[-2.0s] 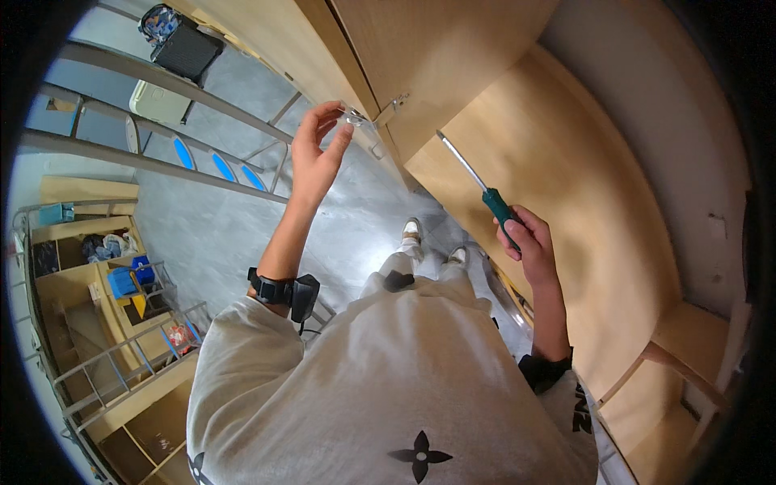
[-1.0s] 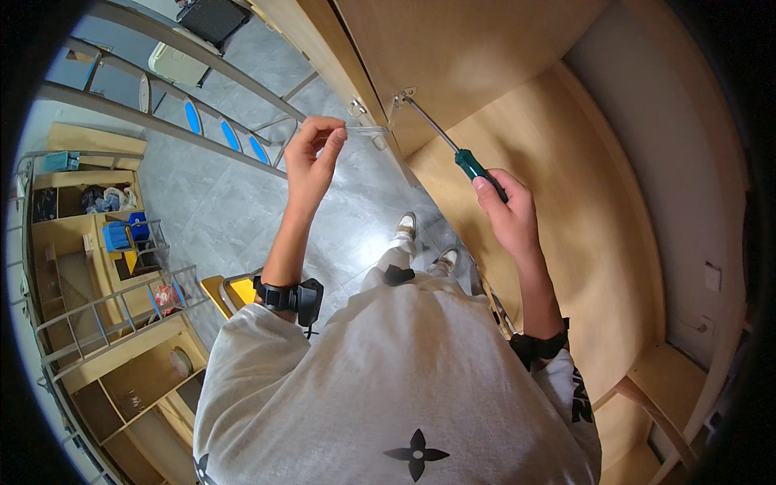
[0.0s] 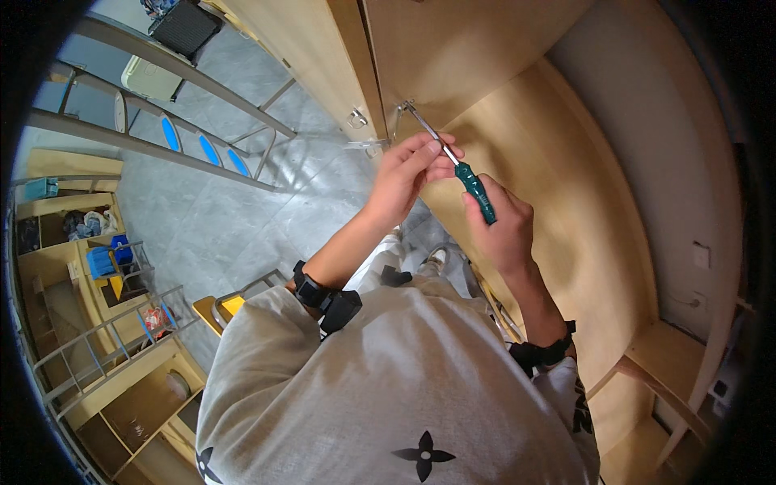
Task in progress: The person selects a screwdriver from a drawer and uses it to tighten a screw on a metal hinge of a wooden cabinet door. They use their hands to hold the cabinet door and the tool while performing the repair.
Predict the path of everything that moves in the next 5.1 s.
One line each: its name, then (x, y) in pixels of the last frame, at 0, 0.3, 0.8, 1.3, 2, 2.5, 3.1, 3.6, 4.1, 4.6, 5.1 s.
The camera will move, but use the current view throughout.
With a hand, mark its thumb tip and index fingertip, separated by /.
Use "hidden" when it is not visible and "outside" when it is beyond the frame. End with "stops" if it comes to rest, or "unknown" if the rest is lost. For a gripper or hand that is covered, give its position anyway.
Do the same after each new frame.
left hand: (436, 142)/(451, 140) (448, 142)/(452, 141) (452, 140)/(459, 141) (452, 142)/(461, 147) (449, 143)/(456, 144) (452, 140)/(459, 141) (449, 138)/(457, 137) (451, 138)/(455, 139) (447, 138)/(452, 139) (452, 140)/(463, 144) (452, 142)/(465, 144)
right hand: (480, 188)/(479, 178) (494, 195)/(472, 192) (503, 204)/(488, 202) (487, 221)/(511, 200) (493, 219)/(495, 202) (490, 218)/(507, 198) (488, 220)/(505, 199) (511, 207)/(487, 210) (516, 202)/(482, 221) (508, 213)/(498, 208) (497, 218)/(505, 203)

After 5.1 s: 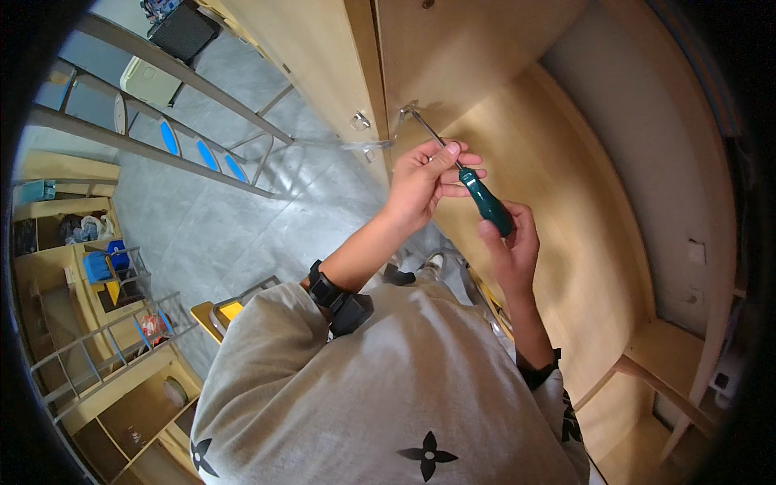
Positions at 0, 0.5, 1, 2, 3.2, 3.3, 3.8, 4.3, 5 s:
green-handled screwdriver: (467, 176) (467, 176) (467, 176) (465, 181) (472, 181) (475, 183) (494, 229) (456, 186) (458, 174)
left hand: (453, 145)/(465, 147) (455, 146)/(465, 146) (441, 132)/(454, 130) (408, 113)/(413, 108) (412, 114)/(417, 108) (414, 117)/(420, 113) (433, 136)/(437, 129) (406, 148)/(417, 135) (403, 140)/(408, 131)
right hand: (498, 219)/(505, 204) (488, 215)/(506, 200) (493, 218)/(494, 211) (493, 209)/(485, 209) (494, 208)/(494, 192) (493, 210)/(494, 196) (497, 246)/(488, 240) (468, 204)/(452, 202) (474, 181)/(453, 189)

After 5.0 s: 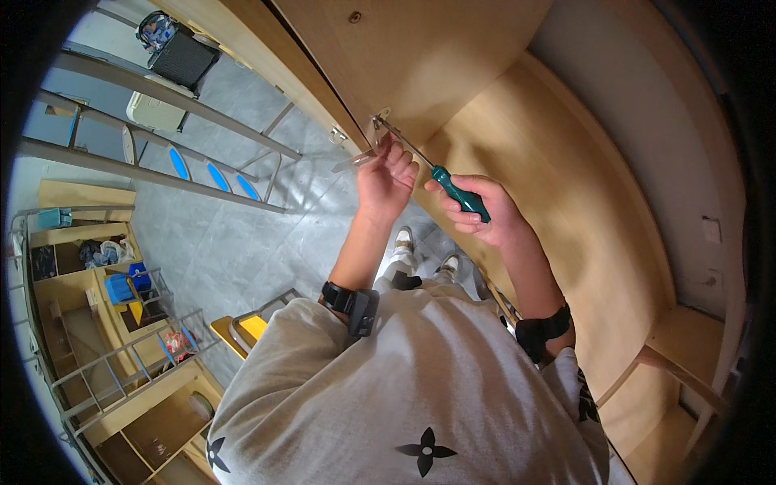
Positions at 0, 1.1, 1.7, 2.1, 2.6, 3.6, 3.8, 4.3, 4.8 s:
left hand: (386, 147)/(390, 137) (386, 128)/(393, 118) (387, 127)/(392, 122) (386, 126)/(387, 131) (387, 129)/(390, 123) (382, 130)/(389, 124) (382, 129)/(389, 124) (381, 130)/(388, 126) (380, 130)/(385, 129)
right hand: (457, 179)/(437, 190) (469, 205)/(475, 184) (480, 203)/(468, 196) (479, 205)/(480, 185) (487, 194)/(472, 205) (490, 188)/(461, 196) (491, 188)/(460, 197) (492, 188)/(462, 196) (481, 196)/(470, 199)

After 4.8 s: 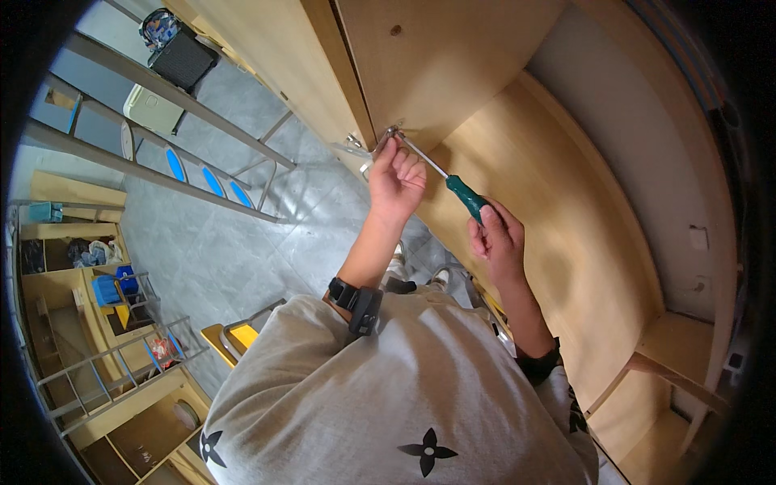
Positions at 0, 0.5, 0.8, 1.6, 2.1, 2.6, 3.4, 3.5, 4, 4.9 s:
metal hinged hasp latch: (370, 154) (369, 154) (371, 154) (375, 157) (375, 157) (378, 155) (384, 154) (385, 153) (386, 152) (380, 154)
left hand: (390, 140)/(396, 140) (391, 140)/(393, 144) (392, 141)/(396, 136) (396, 133)/(401, 130) (397, 131)/(401, 129) stops
right hand: (487, 206)/(475, 209) (483, 209)/(468, 212) (488, 201)/(479, 193) (474, 208)/(474, 195) (492, 202)/(464, 212) (491, 209)/(475, 195) (495, 201)/(475, 200) (502, 199)/(471, 207) (492, 204)/(485, 189) (496, 195)/(476, 203)

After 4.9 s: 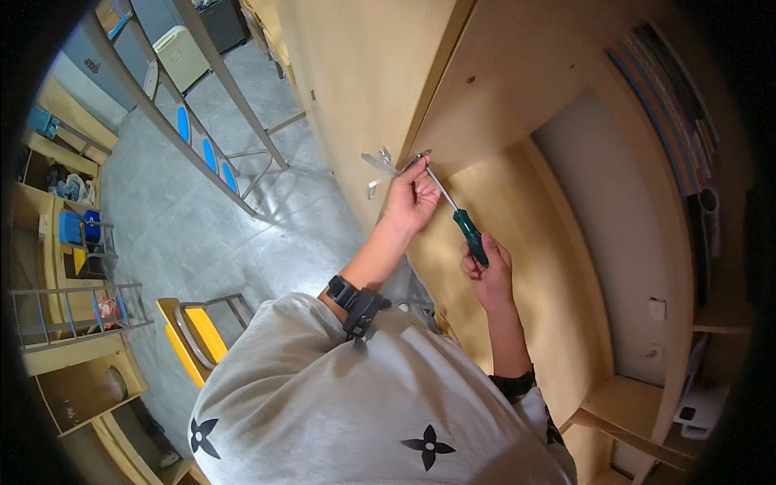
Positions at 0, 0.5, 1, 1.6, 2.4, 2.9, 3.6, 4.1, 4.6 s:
metal hinged hasp latch: (396, 173) (387, 165) (385, 159) (383, 155) (381, 149) (390, 156) (387, 169) stops
left hand: (422, 159)/(425, 159) (410, 162)/(414, 158) (402, 152)/(407, 149) unknown
right hand: (488, 234)/(469, 238) (488, 230)/(460, 228) (467, 243)/(482, 227) (463, 245)/(475, 227) (464, 248)/(473, 231) (466, 255)/(478, 244) (471, 252)/(481, 237) (473, 246)/(462, 233) (465, 241)/(461, 231)

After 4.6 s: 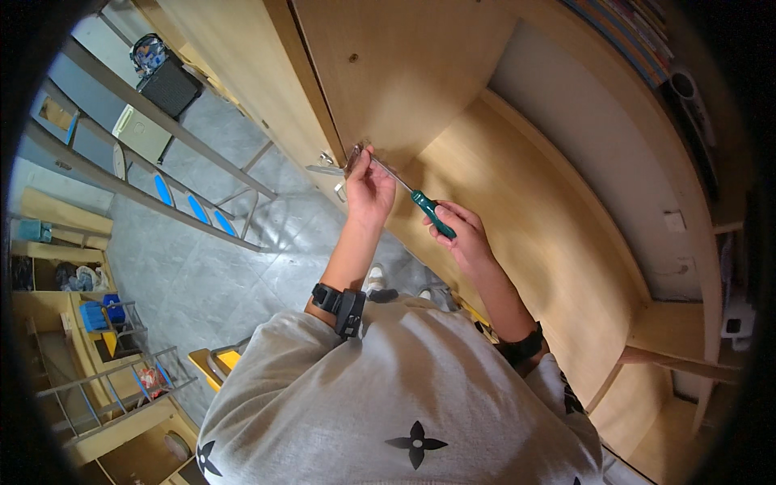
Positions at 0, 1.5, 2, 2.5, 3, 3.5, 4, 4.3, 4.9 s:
green-handled screwdriver: (418, 198) (422, 187) stops
left hand: (365, 150)/(368, 147) (370, 158)/(378, 156) (373, 152)/(385, 149) (375, 147)/(387, 147) (372, 144)/(385, 142) stops
right hand: (438, 213)/(432, 205) (444, 200)/(435, 197) (445, 193)/(436, 198) (428, 198)/(425, 195) (433, 182)/(433, 178) (455, 209)/(444, 208) (472, 193)/(445, 207) (452, 208)/(456, 192) (457, 204)/(442, 210)

